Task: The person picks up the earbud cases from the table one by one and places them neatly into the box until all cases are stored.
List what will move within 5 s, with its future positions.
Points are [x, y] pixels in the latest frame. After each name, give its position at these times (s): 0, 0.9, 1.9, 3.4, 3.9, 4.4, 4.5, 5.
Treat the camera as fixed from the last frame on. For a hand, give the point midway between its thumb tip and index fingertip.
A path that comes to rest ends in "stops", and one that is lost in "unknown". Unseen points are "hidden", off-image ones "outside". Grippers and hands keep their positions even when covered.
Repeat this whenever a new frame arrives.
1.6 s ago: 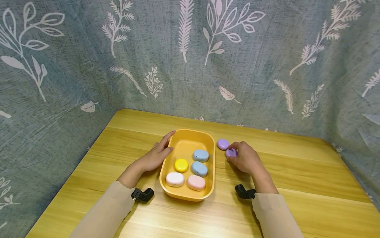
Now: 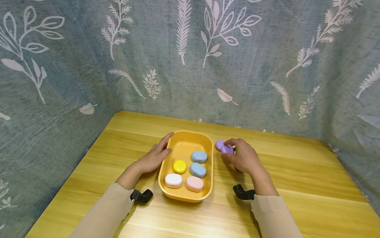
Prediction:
round purple earbud case: [227, 150] [222, 147] [211, 146] [195, 150] [189, 151] [186, 152] stops
right hand: [227, 148] [221, 146] [211, 146] [195, 151] [190, 151] [188, 152] stops

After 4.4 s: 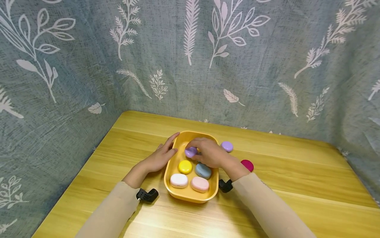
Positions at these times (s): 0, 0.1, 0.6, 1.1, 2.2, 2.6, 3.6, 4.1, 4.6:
right hand: [193, 152] [193, 152] [192, 154] [191, 153] [196, 148] [201, 144] [218, 135] [223, 138] [226, 143]

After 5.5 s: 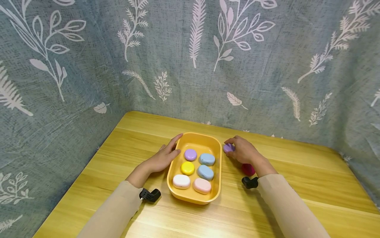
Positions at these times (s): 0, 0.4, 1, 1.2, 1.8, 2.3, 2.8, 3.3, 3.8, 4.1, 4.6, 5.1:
round purple earbud case: [229, 148] [230, 148] [230, 145] [230, 144] [228, 141] [224, 139] [218, 139] [214, 140] [210, 143] [207, 145] [205, 148] [204, 149]
right hand: [229, 147] [229, 146] [229, 143] [229, 142] [228, 140] [224, 139] [219, 138] [214, 140] [210, 143] [207, 145] [205, 148] [204, 148]

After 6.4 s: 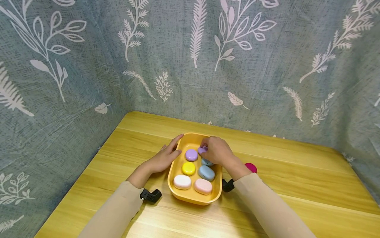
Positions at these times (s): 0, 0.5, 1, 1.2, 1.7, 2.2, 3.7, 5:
right hand: [204, 149] [204, 150] [206, 149] [207, 148] [211, 145] [219, 144] [242, 154] [247, 166]

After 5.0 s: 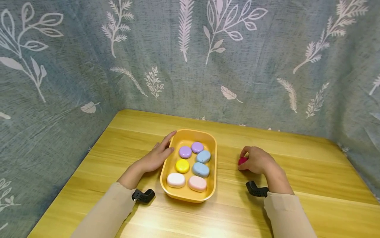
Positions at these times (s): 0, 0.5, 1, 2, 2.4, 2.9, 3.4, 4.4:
round magenta earbud case: [244, 161] [242, 159] [241, 155] [236, 149] [234, 147] [224, 145] [213, 146] [201, 149]
right hand: [242, 161] [241, 159] [239, 154] [234, 148] [233, 145] [223, 144] [213, 146] [201, 149]

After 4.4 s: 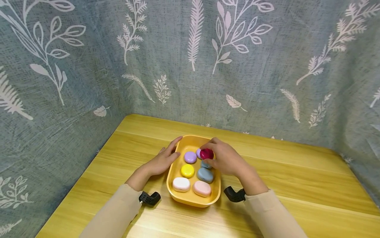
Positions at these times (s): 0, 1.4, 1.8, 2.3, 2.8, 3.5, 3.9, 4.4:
round magenta earbud case: [207, 154] [195, 162] stops
right hand: [206, 154] [195, 162] [196, 162] [196, 161] [196, 161] [196, 160] [202, 156] [216, 146]

